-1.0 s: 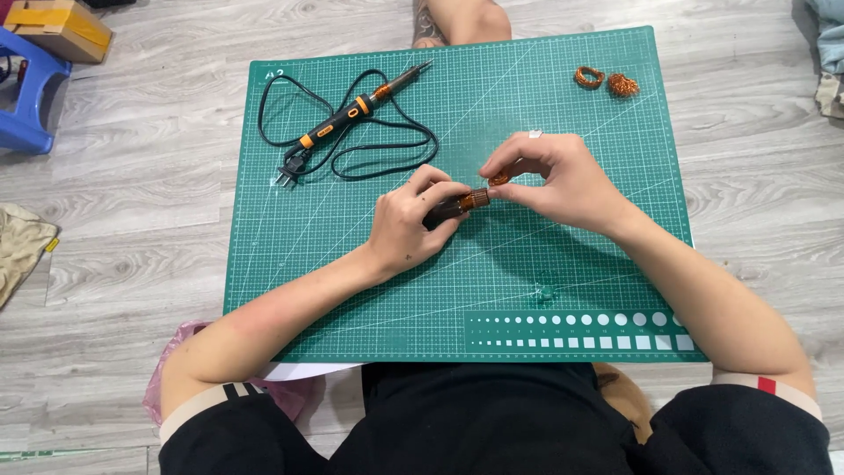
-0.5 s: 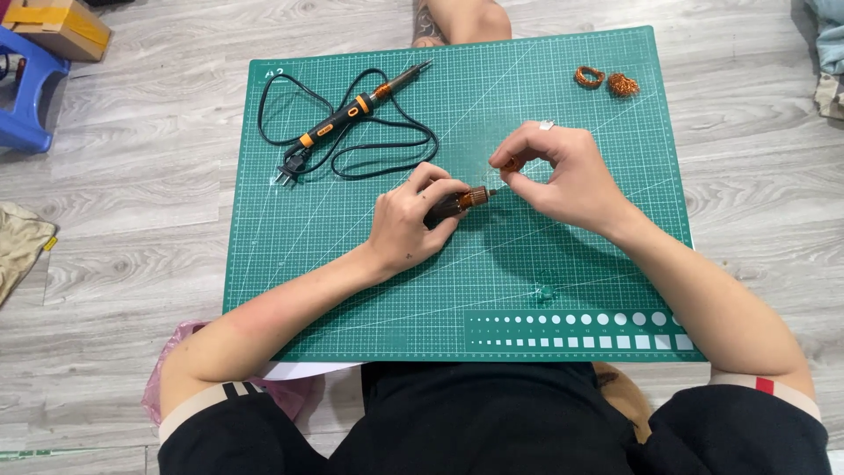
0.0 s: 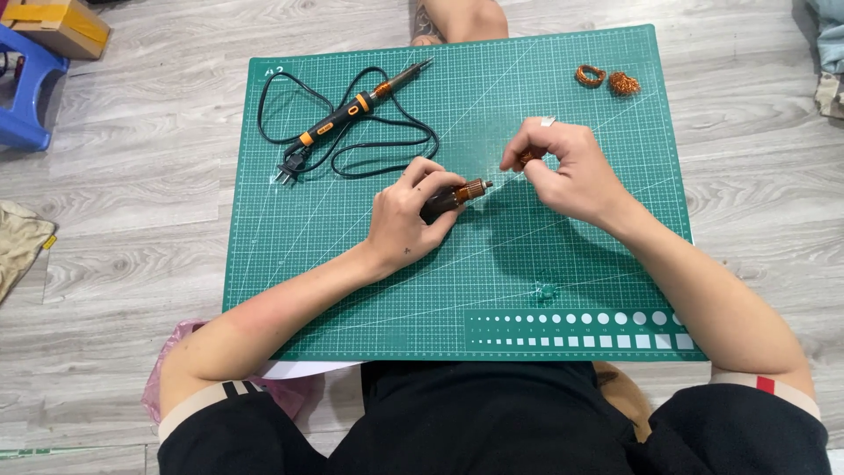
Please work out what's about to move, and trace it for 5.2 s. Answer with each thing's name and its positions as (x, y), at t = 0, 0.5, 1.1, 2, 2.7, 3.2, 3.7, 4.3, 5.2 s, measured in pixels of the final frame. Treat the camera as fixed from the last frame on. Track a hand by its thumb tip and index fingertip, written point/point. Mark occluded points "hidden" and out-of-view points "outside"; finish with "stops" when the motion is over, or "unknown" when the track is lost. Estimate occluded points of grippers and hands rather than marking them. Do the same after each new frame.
small copper wire coil: (527, 156) (530, 152) (527, 148) (532, 146) (525, 192) stops
small copper wire coil: hidden hidden hidden (469, 189) (477, 201) (488, 203) (486, 205) (494, 192) (491, 180)
right hand: (533, 162)/(505, 169) (519, 171)/(511, 161) (516, 165)/(515, 146) (520, 154)/(507, 137) (479, 202)/(475, 173) (500, 202)/(492, 202) (505, 192)/(505, 191) (491, 193)/(497, 185) (511, 168)/(510, 168)

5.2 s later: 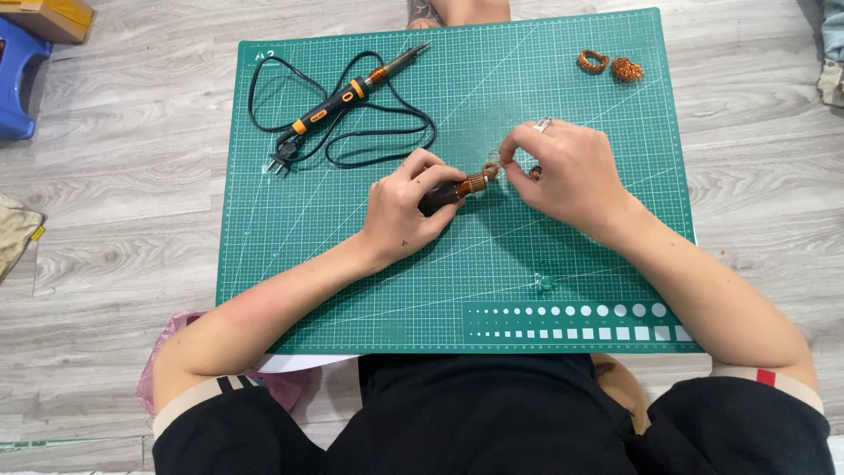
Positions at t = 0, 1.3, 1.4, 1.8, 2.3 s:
small copper wire coil: (491, 170) (490, 184) (491, 191) stops
left hand: (457, 197)/(462, 177) (448, 202)/(456, 185) (448, 199)/(457, 182) (450, 193)/(459, 174) (437, 193)/(449, 176)
right hand: (511, 158)/(510, 158) (503, 177)/(497, 175) (506, 173)/(497, 174) (513, 172)/(498, 164) (481, 210)/(477, 164)

